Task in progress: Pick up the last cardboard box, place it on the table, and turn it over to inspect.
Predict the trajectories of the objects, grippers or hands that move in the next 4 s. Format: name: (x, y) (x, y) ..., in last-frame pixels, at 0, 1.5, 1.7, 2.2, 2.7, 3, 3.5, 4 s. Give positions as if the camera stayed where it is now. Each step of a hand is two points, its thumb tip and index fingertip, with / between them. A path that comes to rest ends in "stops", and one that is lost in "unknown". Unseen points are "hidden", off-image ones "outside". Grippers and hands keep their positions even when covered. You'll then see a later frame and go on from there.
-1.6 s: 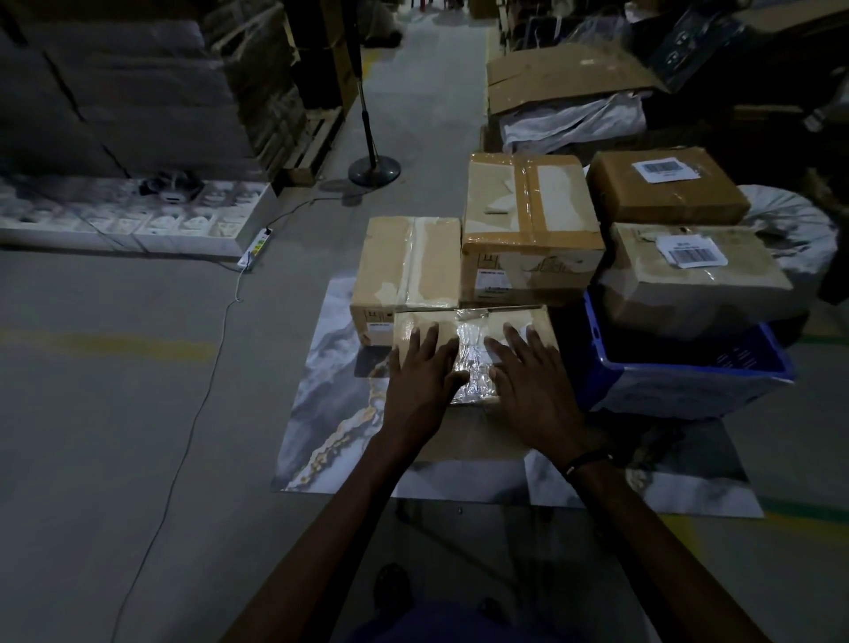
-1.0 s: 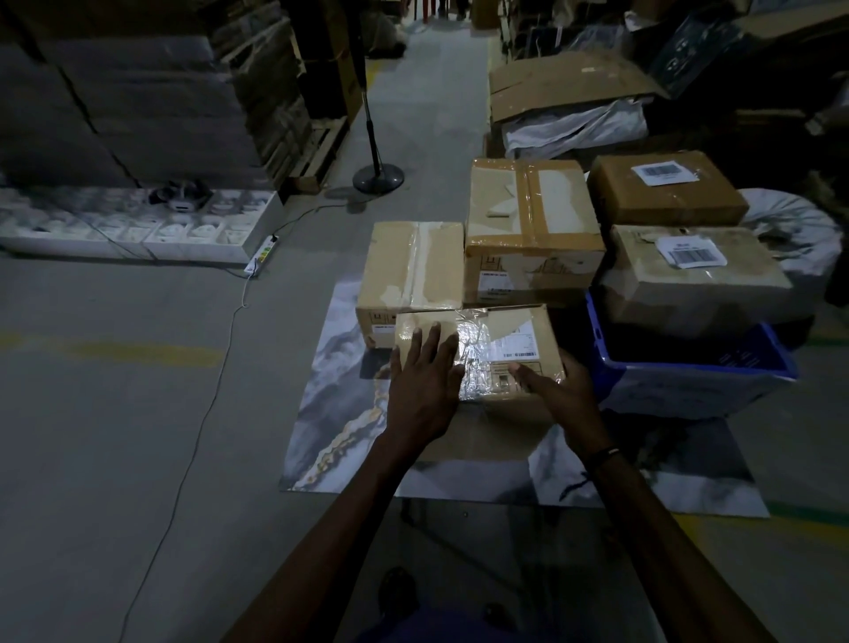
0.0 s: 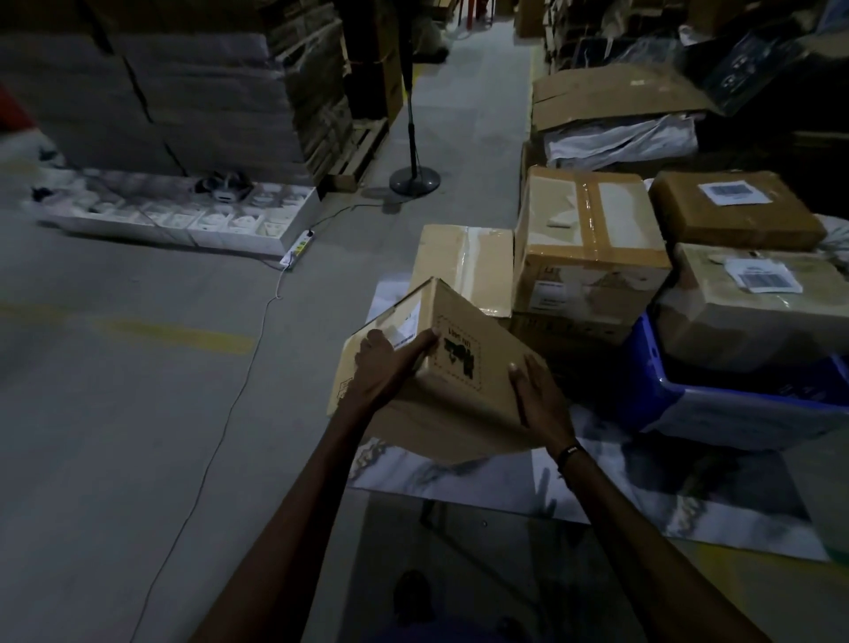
cardboard box with clear tape and barcode label: (442, 374) (493, 388) (491, 387) (494, 387) (495, 388) (493, 389) (490, 391) (440, 376)
left hand: (431, 333)/(393, 348) (473, 378)/(470, 368) (454, 374)/(454, 357) (493, 379)/(487, 368) (484, 379)/(482, 366) (489, 383)/(489, 366) (503, 390)/(489, 357) (496, 341)/(418, 322)
right hand: (515, 362)/(527, 353) (509, 385)/(512, 366) (530, 390)/(533, 375) (510, 381)/(508, 362) (528, 384)/(522, 368) (528, 380)/(534, 366) (544, 385)/(561, 373) (505, 338)/(498, 328)

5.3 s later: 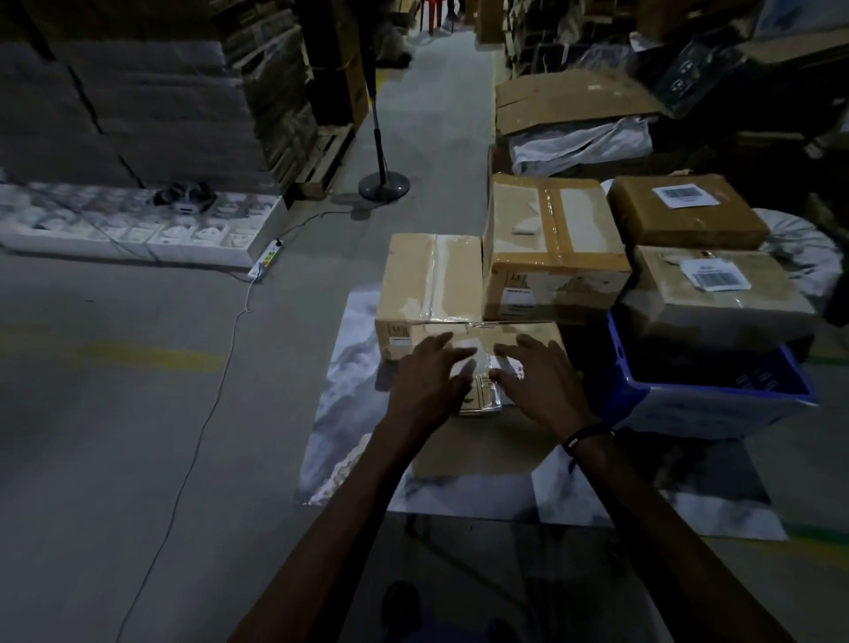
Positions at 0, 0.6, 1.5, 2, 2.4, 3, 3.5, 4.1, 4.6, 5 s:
cardboard box with clear tape and barcode label: (483, 391) (491, 396) (500, 424) (508, 490) (503, 512) (477, 451) (477, 443) (478, 441) (474, 446) (427, 385)
left hand: (472, 366)/(475, 350) (447, 375)/(450, 379) (465, 444)/(423, 333) (452, 409)/(429, 426) (455, 458)/(439, 459) (458, 488)/(413, 446) (478, 457)/(475, 413) (470, 471)/(466, 441) (473, 475)/(427, 428) (402, 404)/(361, 345)
right hand: (496, 367)/(501, 343) (519, 377)/(524, 349) (540, 434)/(556, 340) (550, 414)/(550, 421) (550, 460)/(541, 468) (519, 485)/(532, 440) (486, 442)/(481, 414) (501, 460)/(496, 442) (499, 471)/(519, 424) (462, 405)/(487, 358)

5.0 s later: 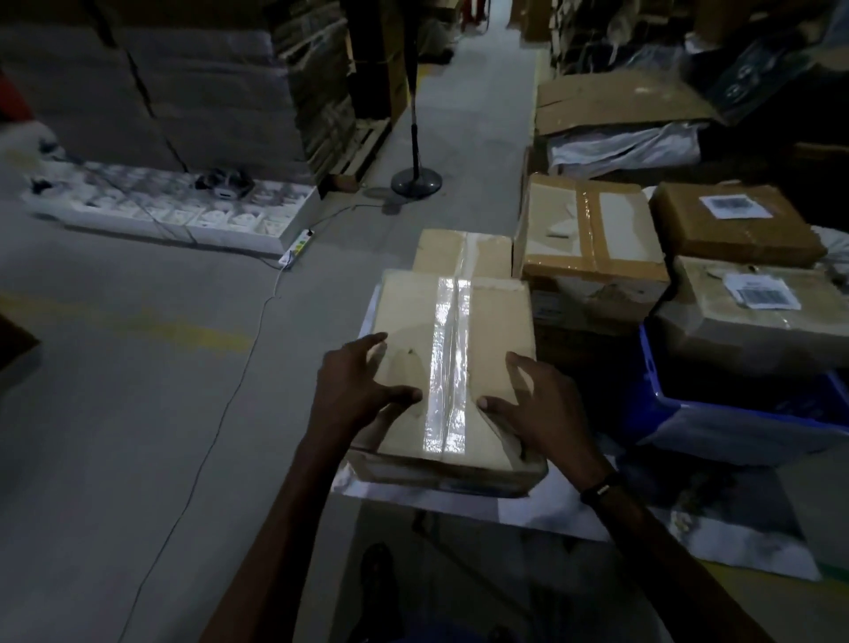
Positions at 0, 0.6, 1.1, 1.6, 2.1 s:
cardboard box with clear tape and barcode label: (448, 381) (435, 250) (454, 235) (458, 232) (463, 234)
left hand: (423, 397)/(386, 335) (401, 257)/(388, 220) (411, 234)/(409, 210) (421, 225)/(407, 221) (425, 228)/(402, 225)
right hand: (482, 404)/(512, 358) (459, 263)/(489, 257) (471, 236)/(494, 234) (525, 227)/(540, 216) (522, 247)/(535, 233)

